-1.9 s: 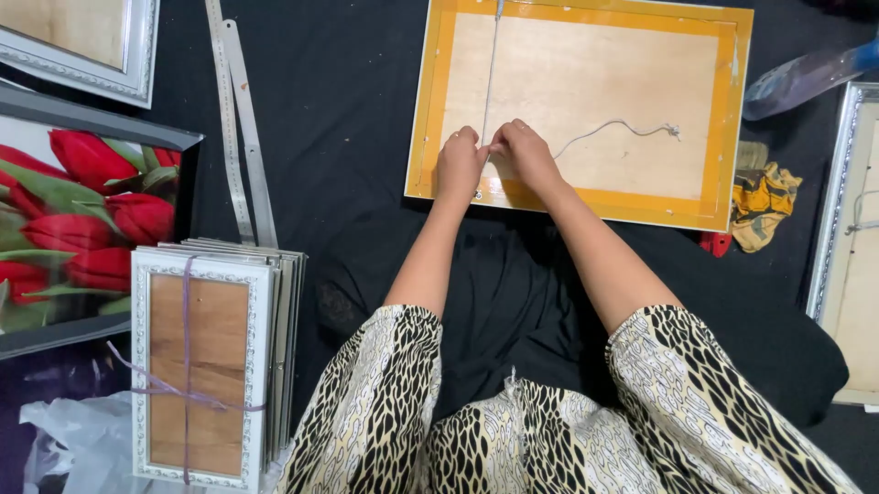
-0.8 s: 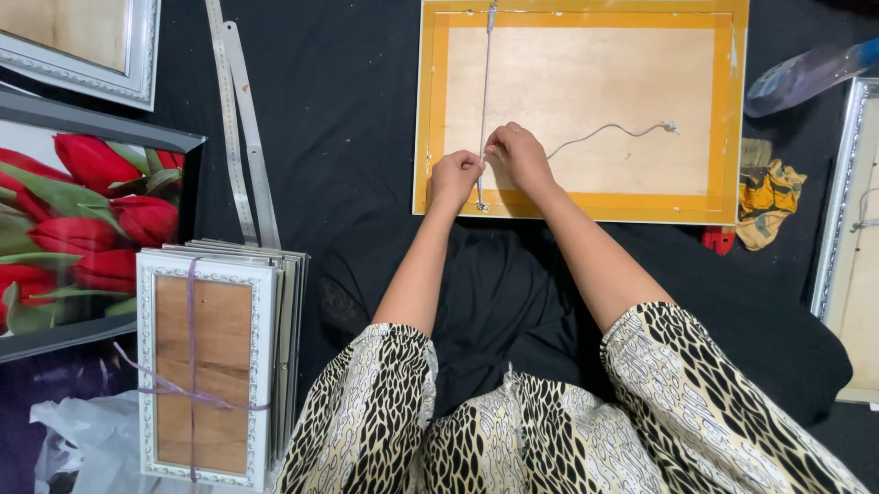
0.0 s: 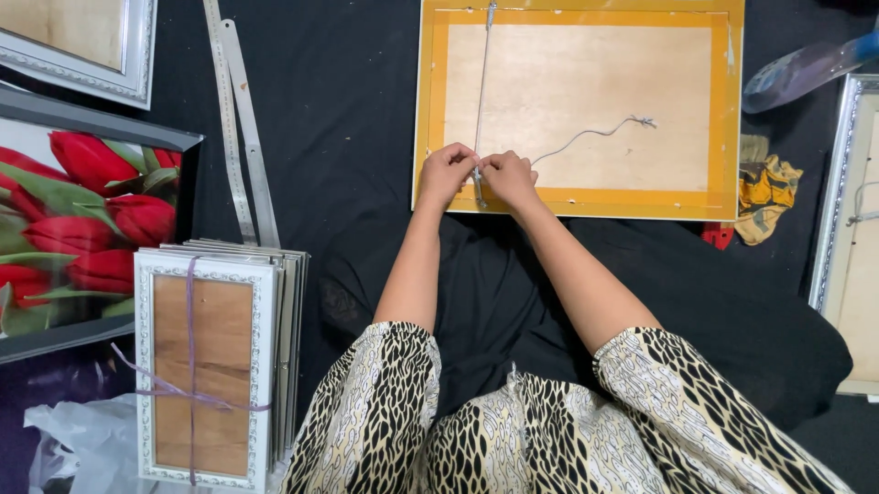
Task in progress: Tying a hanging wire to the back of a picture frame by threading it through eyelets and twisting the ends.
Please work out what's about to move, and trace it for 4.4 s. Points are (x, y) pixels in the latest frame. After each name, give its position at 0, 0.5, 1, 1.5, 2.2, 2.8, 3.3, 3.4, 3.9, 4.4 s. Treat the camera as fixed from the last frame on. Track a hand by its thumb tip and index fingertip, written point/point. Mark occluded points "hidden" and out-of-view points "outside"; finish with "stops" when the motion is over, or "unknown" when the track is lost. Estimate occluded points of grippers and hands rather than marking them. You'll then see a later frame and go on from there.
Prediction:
right hand: (484, 166)/(478, 171) (481, 171)/(484, 175) (482, 158)/(483, 168) (541, 154)/(544, 157) (482, 164)/(484, 161) (480, 163)/(485, 162) (477, 167)/(476, 169) (466, 173)/(472, 174) (480, 168)/(486, 171) (517, 138)/(518, 153)

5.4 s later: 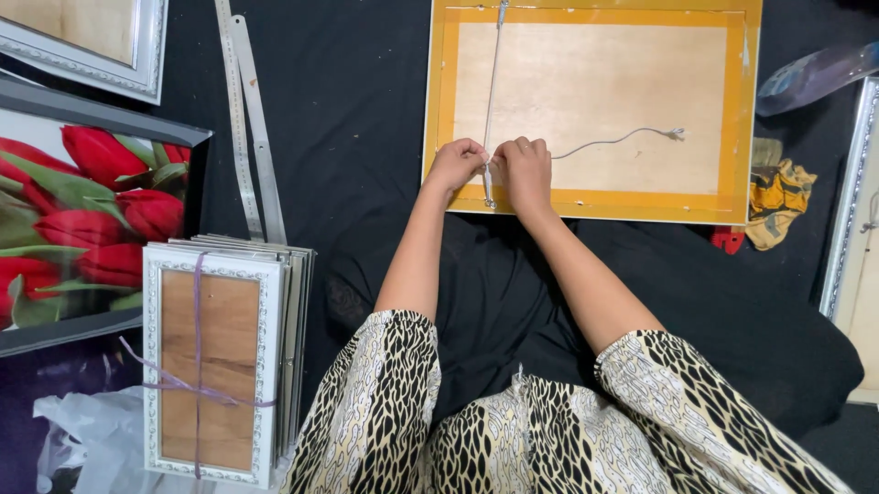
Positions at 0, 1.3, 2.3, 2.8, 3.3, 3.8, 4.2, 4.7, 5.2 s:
right hand: (495, 158)/(500, 158) (476, 178)/(488, 175) (539, 148)/(538, 158) (543, 140)/(544, 121) (493, 163)/(500, 164) (481, 175)/(485, 170) (492, 173)/(498, 176) (509, 152)/(509, 163) (546, 149)/(552, 162)

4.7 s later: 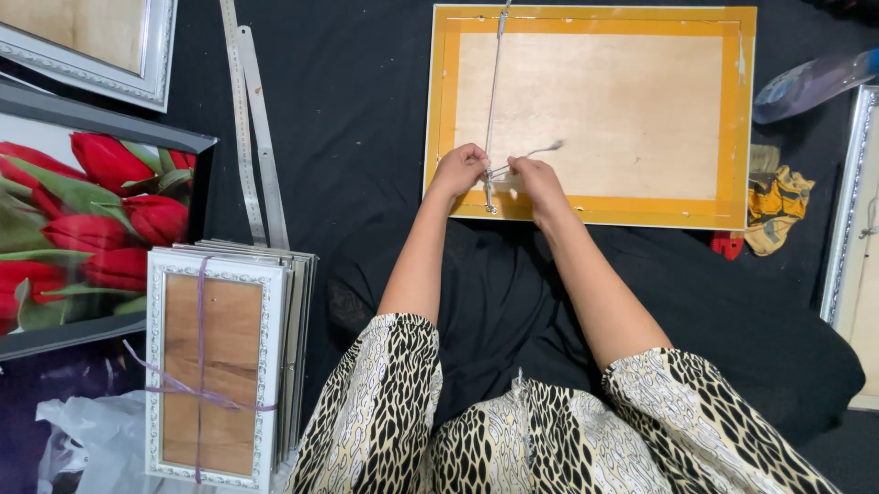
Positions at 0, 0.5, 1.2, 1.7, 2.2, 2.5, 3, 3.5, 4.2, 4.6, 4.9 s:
right hand: (509, 159)/(509, 170) (545, 156)/(551, 169) (488, 171)/(497, 171) (489, 173)/(486, 179) (483, 185)/(491, 187) (494, 183)/(500, 187) (512, 157)/(510, 166) (569, 144)/(582, 126) (491, 177)/(496, 182) (478, 192)/(487, 193) (490, 187)/(495, 192)

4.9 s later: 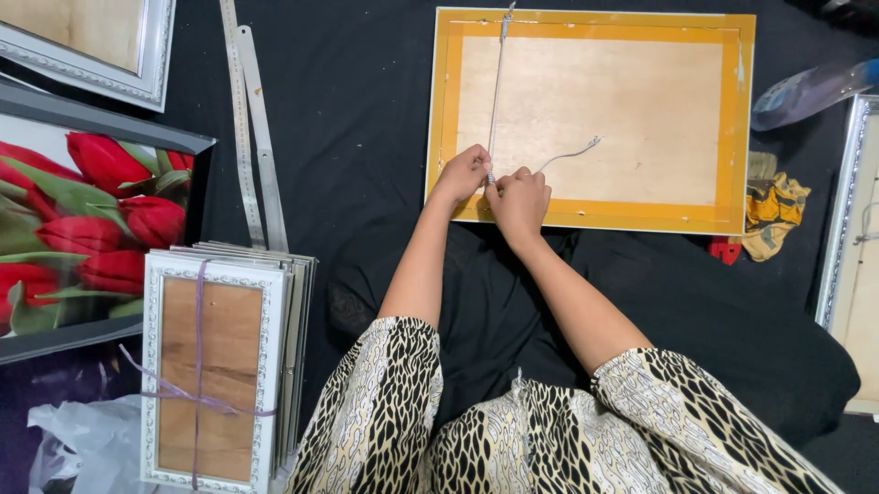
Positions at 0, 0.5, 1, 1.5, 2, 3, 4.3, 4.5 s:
right hand: (492, 189)/(497, 194) (516, 168)/(514, 174) (540, 161)/(541, 144) (497, 184)/(500, 183) (496, 190)/(496, 194) (505, 179)/(506, 188) (497, 185)/(502, 184) (496, 189)/(499, 188)

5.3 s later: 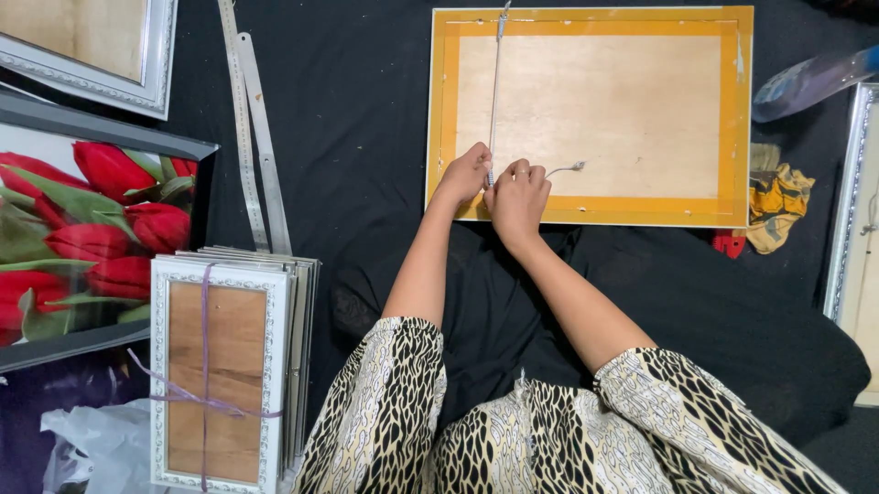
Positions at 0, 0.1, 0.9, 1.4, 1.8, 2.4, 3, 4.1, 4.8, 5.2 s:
right hand: (496, 191)/(503, 194) (496, 189)/(502, 193) (522, 173)/(520, 162) (498, 186)/(504, 184) (492, 185)/(495, 190) (484, 193)/(492, 194) (495, 182)/(495, 189) (495, 192)/(499, 191) (495, 192)/(494, 194) (485, 199)/(495, 200)

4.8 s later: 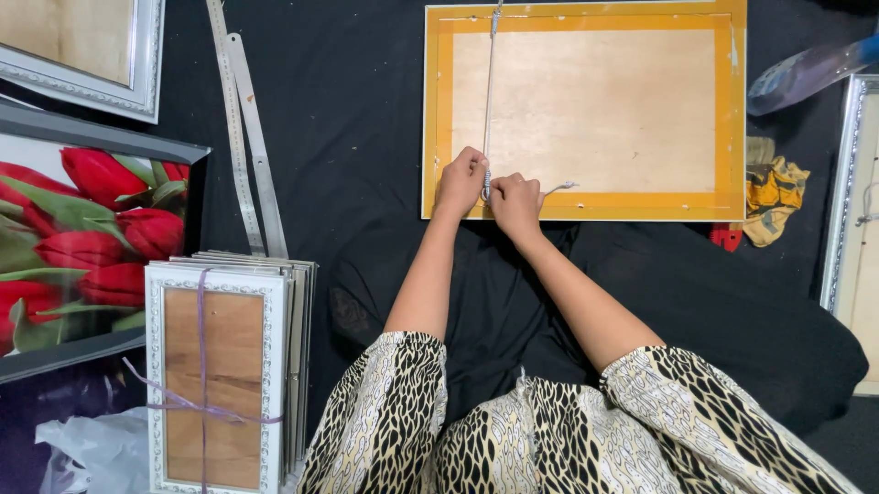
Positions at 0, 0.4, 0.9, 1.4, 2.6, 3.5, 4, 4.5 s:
right hand: (492, 192)/(491, 194) (483, 199)/(493, 200) (500, 178)/(501, 190) (555, 168)/(570, 157) (479, 201)/(488, 195) (488, 188)/(488, 194) (518, 173)/(526, 185) (489, 187)/(492, 183)

